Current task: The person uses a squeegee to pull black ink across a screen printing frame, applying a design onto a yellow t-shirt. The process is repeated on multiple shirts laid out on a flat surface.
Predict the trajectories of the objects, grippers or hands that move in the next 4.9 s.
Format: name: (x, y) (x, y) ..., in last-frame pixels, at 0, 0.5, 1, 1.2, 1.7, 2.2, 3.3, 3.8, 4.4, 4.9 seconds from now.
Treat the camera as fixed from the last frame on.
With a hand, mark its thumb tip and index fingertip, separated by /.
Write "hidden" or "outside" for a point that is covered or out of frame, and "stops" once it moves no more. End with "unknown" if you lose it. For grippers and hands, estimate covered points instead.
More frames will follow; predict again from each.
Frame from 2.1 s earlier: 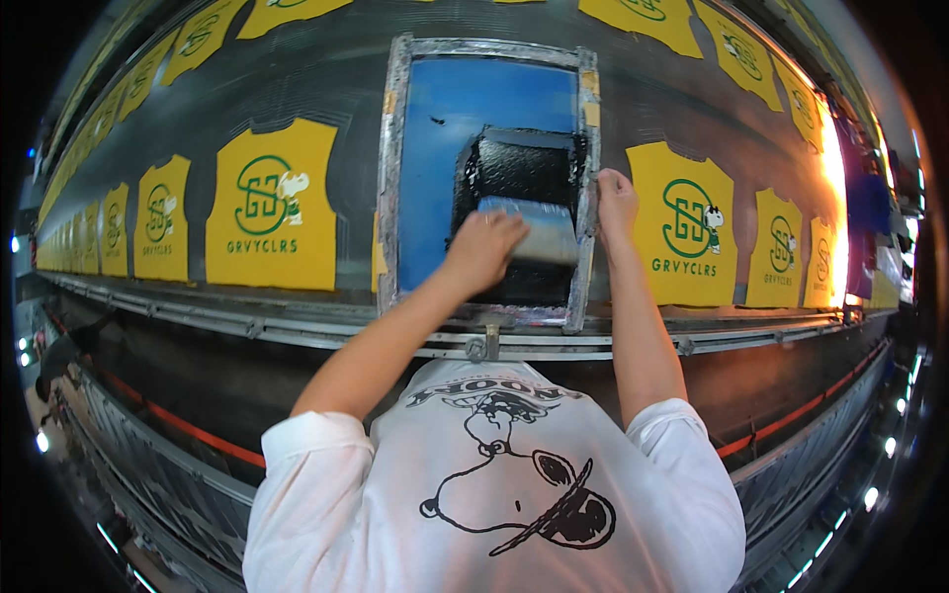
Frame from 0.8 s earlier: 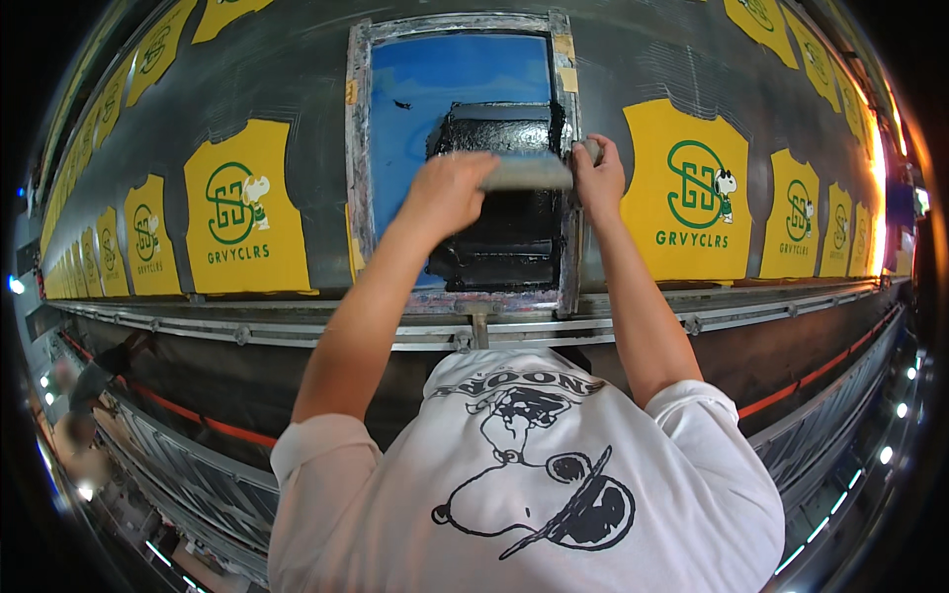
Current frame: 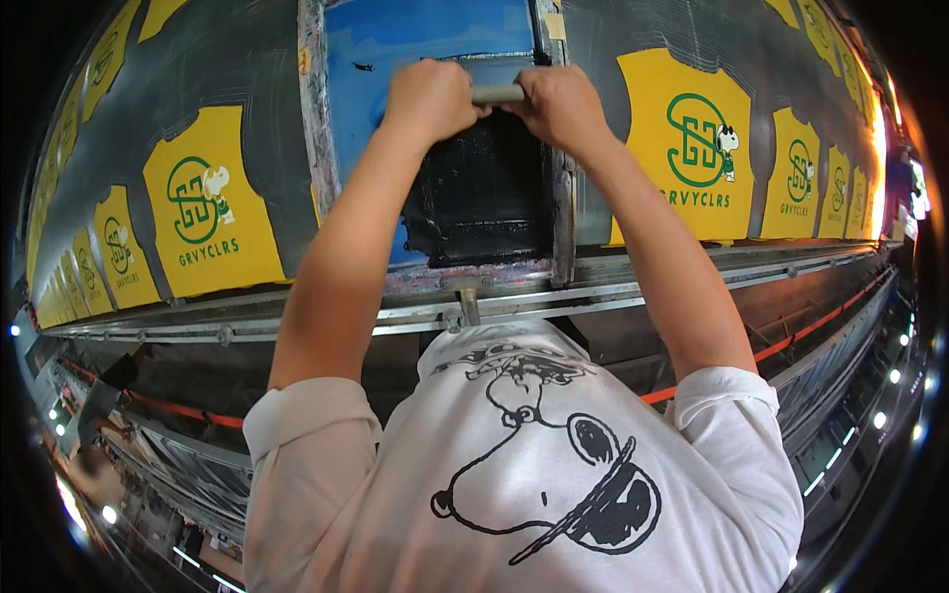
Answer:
blue screen printing frame: (439, 122) (439, 122) (439, 122) (439, 122) (439, 122) (440, 112) (199, 185) (204, 178) (196, 188) (196, 188)
squeegee: (497, 93) (492, 178) (494, 77) (496, 153) (510, 145) (508, 88) (246, 266) (219, 139) (222, 139) (236, 254)
left hand: (480, 110)/(459, 99) (478, 191)/(463, 178) (482, 97)/(463, 81) (483, 169)/(469, 153) (479, 165)/(463, 151) (475, 109)/(486, 82) (239, 289)/(239, 262) (205, 159)/(210, 138) (216, 158)/(208, 155) (229, 261)/(225, 248)
right hand: (511, 105)/(529, 95) (512, 186)/(529, 180) (508, 88)/(530, 82) (518, 164)/(530, 155) (592, 114)/(597, 107) (585, 82)/(585, 83) (285, 128)/(298, 117) (280, 138)/(297, 125) (234, 145)/(242, 133) (252, 257)/(250, 251)

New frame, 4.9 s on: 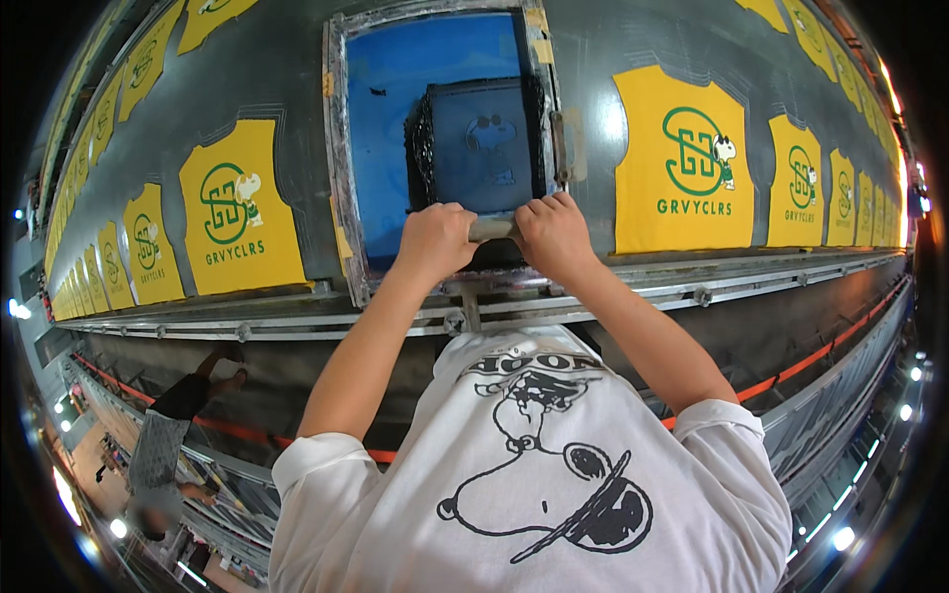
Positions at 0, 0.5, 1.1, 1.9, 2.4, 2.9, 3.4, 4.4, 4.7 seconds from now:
blue screen printing frame: (442, 136) (442, 136) (442, 136) (454, 137) (422, 141) (247, 184) (237, 190) stops
squeegee: (494, 228) (495, 83) (500, 231) (504, 122) (479, 255) (273, 272) (229, 193) (252, 234) (250, 247)
left hand: (476, 236)/(470, 221) (481, 94)/(465, 86) (474, 242)/(486, 219) (469, 139)/(483, 114) (448, 282)/(468, 249) (259, 297)/(262, 269) (213, 207)/(218, 186) (241, 242)/(248, 226) (247, 259)/(249, 244)
right hand: (520, 234)/(526, 226) (509, 90)/(527, 84) (510, 243)/(528, 228) (574, 103)/(573, 112) (564, 74)/(571, 74) (304, 146)/(319, 136) (284, 161)/(303, 146) (269, 237)/(267, 231) (260, 252)/(259, 244)

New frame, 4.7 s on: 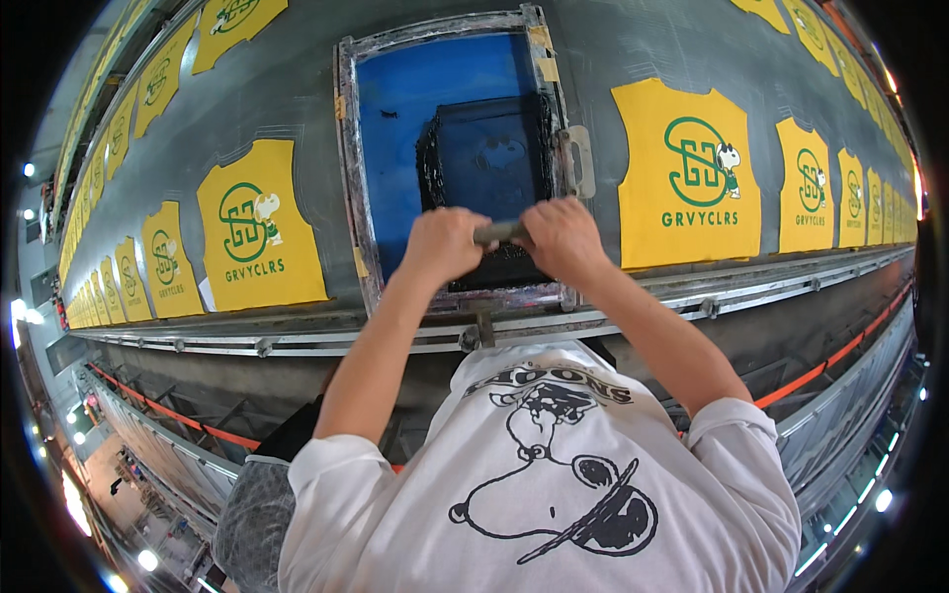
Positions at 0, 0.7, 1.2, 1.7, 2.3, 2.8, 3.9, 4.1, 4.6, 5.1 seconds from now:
blue screen printing frame: (455, 160) (455, 160) (455, 160) (464, 155) (467, 152) (404, 166) (251, 209) stops
squeegee: (501, 231) (509, 171) (519, 192) (513, 140) (515, 140) (466, 257) (272, 159) stops
left hand: (488, 247)/(486, 228) (498, 183)/(494, 170) (497, 211)/(488, 199) (484, 155)/(498, 125) (487, 161)/(500, 134) (441, 289)/(456, 251) (255, 174)/(263, 160) stops
right hand: (523, 239)/(533, 228) (526, 179)/(537, 167) (583, 161)/(596, 151) (583, 125)/(578, 135) (581, 112)/(581, 121) (529, 91)/(543, 83) (223, 192)/(240, 185) (118, 284)/(126, 281) (84, 326)/(79, 338) (148, 249)/(150, 237)

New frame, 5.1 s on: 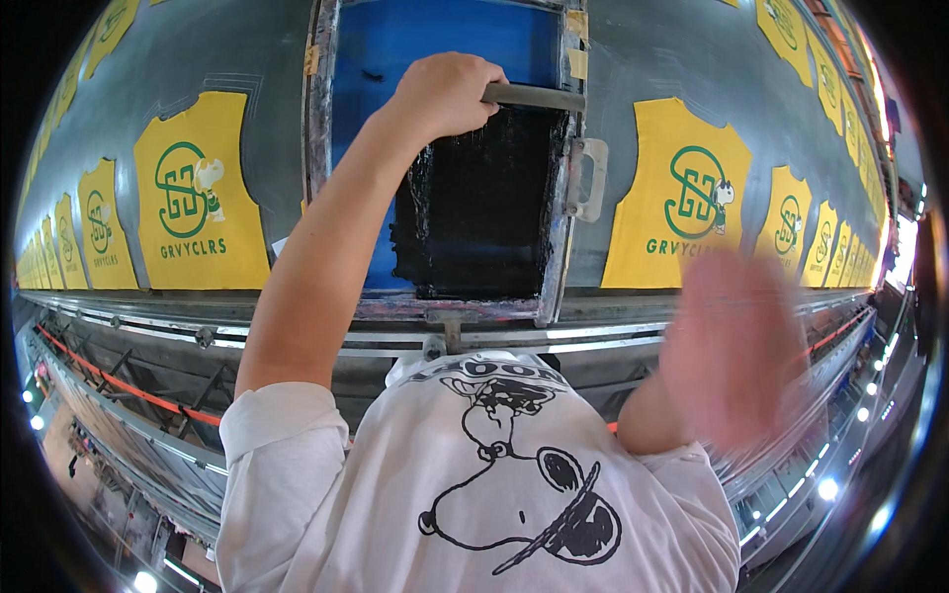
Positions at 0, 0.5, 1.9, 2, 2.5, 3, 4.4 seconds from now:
blue screen printing frame: (442, 145) (442, 145) (442, 145) (442, 145) (442, 145) (449, 136) (210, 163)
squeegee: (526, 96) (520, 94) (516, 83) (514, 91) (487, 261) (519, 97) (229, 274)
left hand: (491, 105)/(499, 87) (478, 104)/(477, 80) (488, 97)/(475, 82) (487, 103)/(474, 88) (451, 266)/(459, 244) (488, 118)/(491, 92) (208, 296)/(218, 269)
right hand: (747, 259)/(744, 234) (593, 143)/(599, 142) (537, 97)/(560, 99) (535, 101)/(556, 100) (512, 270)/(524, 252) (598, 142)/(593, 147) (276, 142)/(296, 126)

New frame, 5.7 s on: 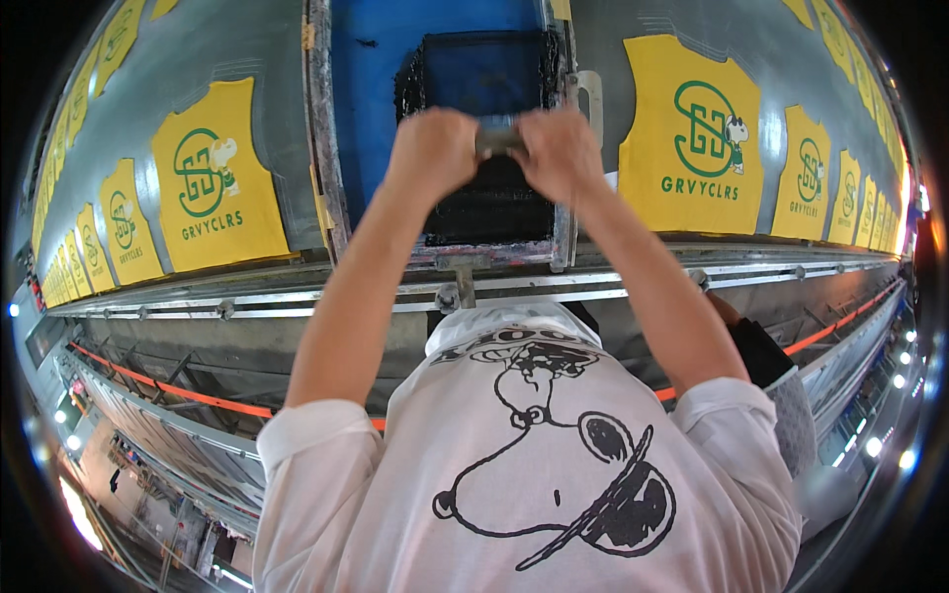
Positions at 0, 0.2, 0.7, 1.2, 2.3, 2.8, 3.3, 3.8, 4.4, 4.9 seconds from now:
blue screen printing frame: (442, 101) (442, 101) (442, 101) (442, 101) (438, 111) (456, 107) (263, 155) (232, 171) (223, 171) (198, 184)
squeegee: (498, 138) (495, 205) (507, 27) (503, 179) (470, 56) (481, 223) (315, 271) (171, 216) (218, 159) (230, 131)
left hand: (476, 153)/(464, 143) (474, 212)/(467, 203) (482, 43)/(464, 34) (482, 190)/(472, 184) (442, 79)/(443, 56) (446, 256)/(460, 229) (295, 287)/(299, 258) (177, 234)/(177, 241) (204, 176)/(207, 158) (216, 150)/(215, 139)
right hand: (514, 147)/(525, 139) (515, 213)/(524, 206) (515, 35)/(531, 25) (520, 189)/(531, 178) (551, 79)/(562, 82) (536, 65)/(546, 59) (361, 94)/(385, 71) (290, 134)/(309, 113) (278, 144)/(298, 120) (230, 143)/(240, 112)

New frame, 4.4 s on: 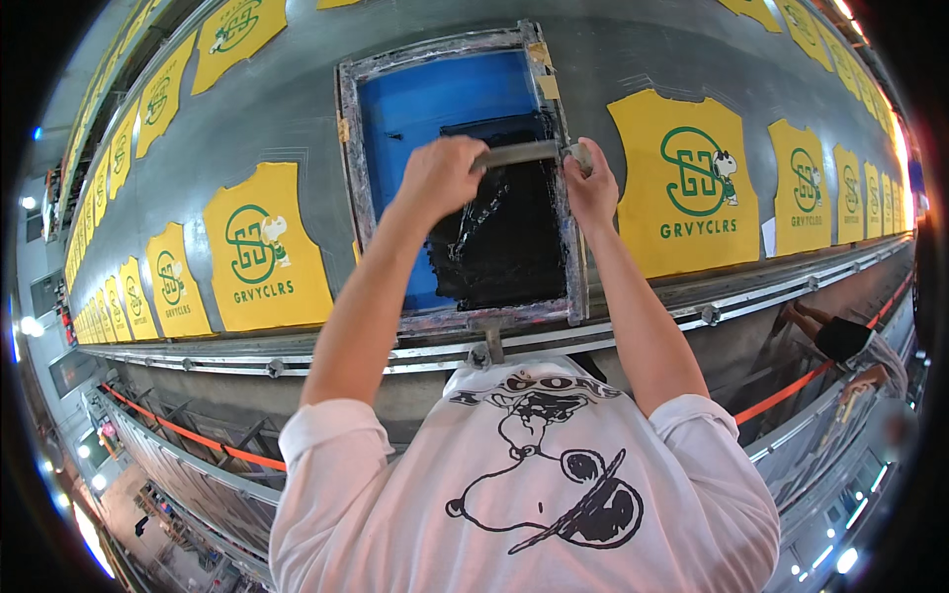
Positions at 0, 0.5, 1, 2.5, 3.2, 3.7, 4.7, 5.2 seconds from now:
blue screen printing frame: (463, 178) (458, 179) (458, 179) (458, 179) (471, 179) (392, 187) (278, 225) (267, 234)
squeegee: (509, 154) (508, 132) (507, 190) (515, 248) (525, 177) (455, 280) (283, 185) (281, 184)
left hand: (483, 169)/(483, 152) (486, 147)/(472, 137) (497, 205)/(480, 195) (498, 262)/(485, 251) (499, 203)/(505, 178) (437, 308)/(442, 272) (268, 204)/(272, 188) (277, 198)/(271, 190)
right hand: (570, 158)/(582, 141) (546, 140)/(568, 113) (522, 195)/(533, 186) (539, 227)/(551, 215) (584, 134)/(583, 138) (516, 115)/(527, 110) (330, 198)/(350, 185) (284, 188)/(290, 179)

